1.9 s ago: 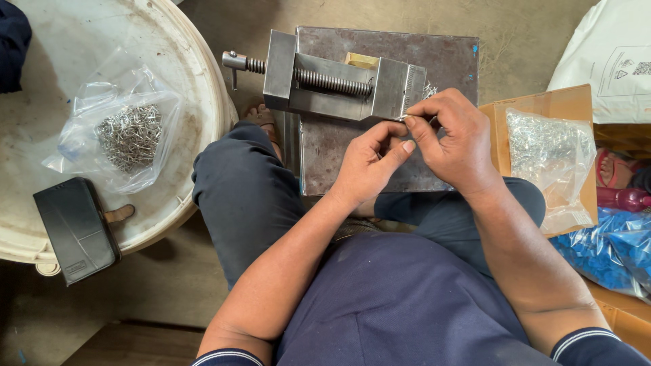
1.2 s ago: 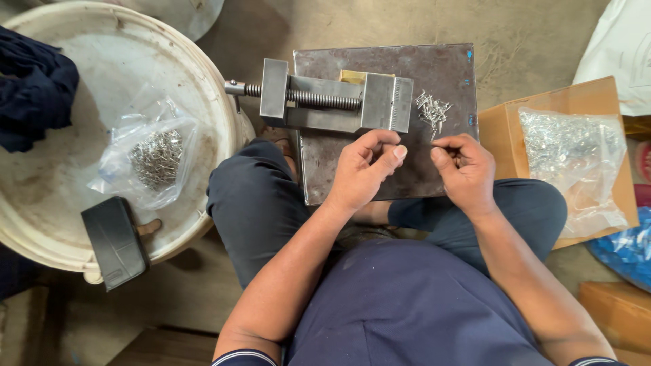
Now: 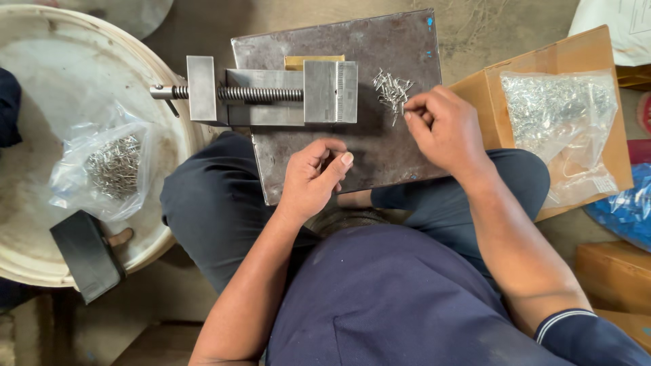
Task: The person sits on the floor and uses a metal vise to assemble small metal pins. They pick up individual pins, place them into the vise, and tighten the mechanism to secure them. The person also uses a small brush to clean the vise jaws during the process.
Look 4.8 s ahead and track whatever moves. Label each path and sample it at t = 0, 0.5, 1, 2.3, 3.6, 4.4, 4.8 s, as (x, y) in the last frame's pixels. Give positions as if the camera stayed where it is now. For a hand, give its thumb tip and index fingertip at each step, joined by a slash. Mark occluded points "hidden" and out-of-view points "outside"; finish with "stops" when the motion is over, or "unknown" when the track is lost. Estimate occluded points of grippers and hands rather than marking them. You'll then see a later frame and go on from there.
single metal pin: hidden (394, 119) (362, 151) (341, 121) (340, 119) hidden hidden
left hand: (348, 158)/(347, 153) (353, 161)/(352, 155) (355, 164)/(359, 159) (354, 164)/(350, 127) (357, 170)/(349, 125) (347, 171)/(350, 137) (352, 175)/(353, 142)
right hand: (408, 115)/(410, 107) (394, 126)/(401, 116) (369, 152)/(376, 147) (349, 119)/(353, 117) (352, 119)/(351, 110) (417, 82)/(422, 73) (390, 103)/(399, 80)

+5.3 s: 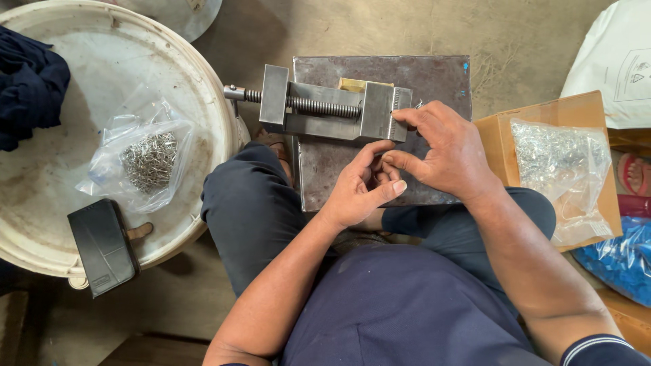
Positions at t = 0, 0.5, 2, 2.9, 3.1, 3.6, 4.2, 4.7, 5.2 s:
steel vise with screw handle: (334, 108) (334, 108) (357, 98) (355, 118) (351, 118) (372, 122) (377, 123) (358, 123) (356, 118)
short brass rod: (356, 84) (356, 84) (356, 84) (356, 84) (356, 84) (356, 84) (356, 84) (403, 81) (464, 78)
left hand: (399, 187)/(396, 147) (263, 118)/(253, 104) (279, 89)/(258, 70) (281, 62)/(261, 79) (279, 65)/(261, 83) (288, 57)/(266, 66) (387, 132)/(359, 100) (421, 154)/(381, 107) (433, 150)/(377, 101)
right hand: (385, 157)/(397, 114) (471, 149)/(469, 133) (466, 150)/(469, 137) (370, 142)/(373, 103) (368, 144)/(375, 110) (385, 149)/(387, 104) (383, 63)/(368, 71) (361, 89)/(369, 93) (509, 10)/(482, 42)

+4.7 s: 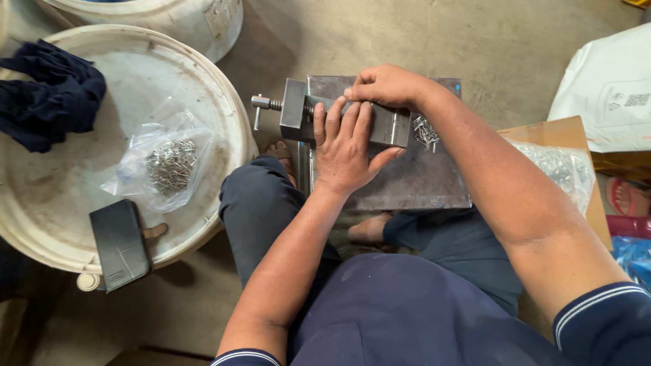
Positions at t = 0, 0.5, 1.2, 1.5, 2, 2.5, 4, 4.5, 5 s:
steel vise with screw handle: (344, 119) (342, 114) (343, 111) (343, 106) (345, 110) (343, 106) (348, 105) (354, 107) (359, 108)
short brass rod: (400, 82) (434, 76) (403, 70) (403, 73) (411, 80) (414, 90) (440, 57) (477, 51) (458, 58)
left hand: (401, 149)/(364, 105) (410, 144)/(361, 99) (414, 140)/(363, 97) (413, 138)/(363, 96) (414, 139)/(364, 99) (414, 138)/(363, 99) (416, 140)/(369, 95) (418, 144)/(370, 98) (417, 140)/(375, 97)
right hand: (349, 94)/(358, 100) (469, 23)/(450, 50) (474, 24)/(442, 69) (442, 43)/(429, 79) (455, 55)/(432, 92) (453, 67)/(432, 101) (449, 54)/(428, 89) (485, 53)/(448, 91) (447, 46)/(430, 77)

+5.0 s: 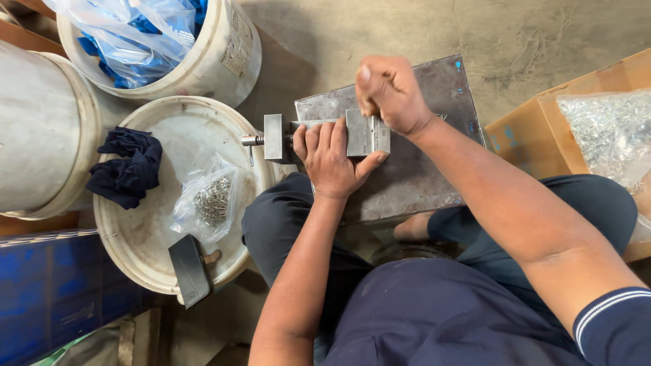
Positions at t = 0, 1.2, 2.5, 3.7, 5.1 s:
steel vise with screw handle: (325, 137) (312, 139) (319, 145) (350, 132) (333, 131)
short brass rod: (366, 86) (413, 167) (359, 94) (335, 114) (335, 114)
left hand: (389, 153)/(342, 122) (332, 93)/(325, 55) (325, 117)/(307, 91) (196, 155)/(232, 128) (247, 123)/(254, 136)
right hand: (362, 74)/(369, 98) (401, 183)/(408, 161) (342, 99)/(347, 83) (309, 109)/(323, 102) (418, 98)/(410, 110)

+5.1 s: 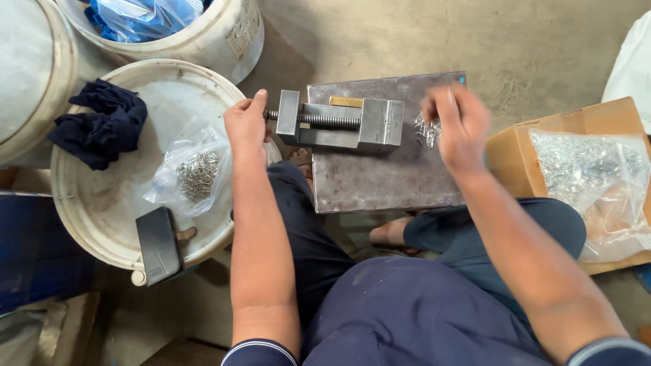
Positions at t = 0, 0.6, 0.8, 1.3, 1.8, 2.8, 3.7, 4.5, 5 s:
small batch of metal pins: (388, 122) (388, 122) (388, 122) (388, 122) (388, 122) (388, 122) (368, 162) (372, 173) (375, 181)
left hand: (263, 93)/(266, 107) (229, 79)/(248, 87) (239, 77)/(259, 97) (247, 83)/(267, 110) (256, 86)/(267, 110) (350, 151)/(388, 170) (340, 132)/(389, 149) (382, 150)/(389, 157) (382, 160)/(387, 168)
right hand: (442, 93)/(431, 104) (439, 166)/(430, 167) (431, 165)/(425, 165) (427, 166)/(425, 165) (424, 166)/(423, 165) (385, 148)/(400, 82) (379, 203)/(376, 141) (440, 172)/(443, 148) (450, 171)/(450, 151)

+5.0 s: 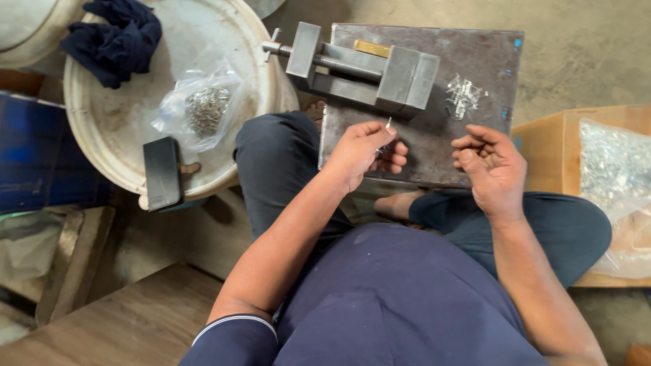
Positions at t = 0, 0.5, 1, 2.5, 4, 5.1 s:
small batch of metal pins: (381, 150) (209, 129) hidden hidden hidden hidden
left hand: (394, 129)/(398, 139) (210, 116)/(216, 120) (195, 119)/(198, 119) (281, 36)/(288, 33) (267, 40)/(261, 35) (400, 145)/(397, 141)
right hand: (467, 153)/(473, 130) (471, 141)/(477, 130) (474, 131)/(479, 121) (469, 155)/(471, 138) (465, 150)/(466, 138) (459, 150)/(463, 132)

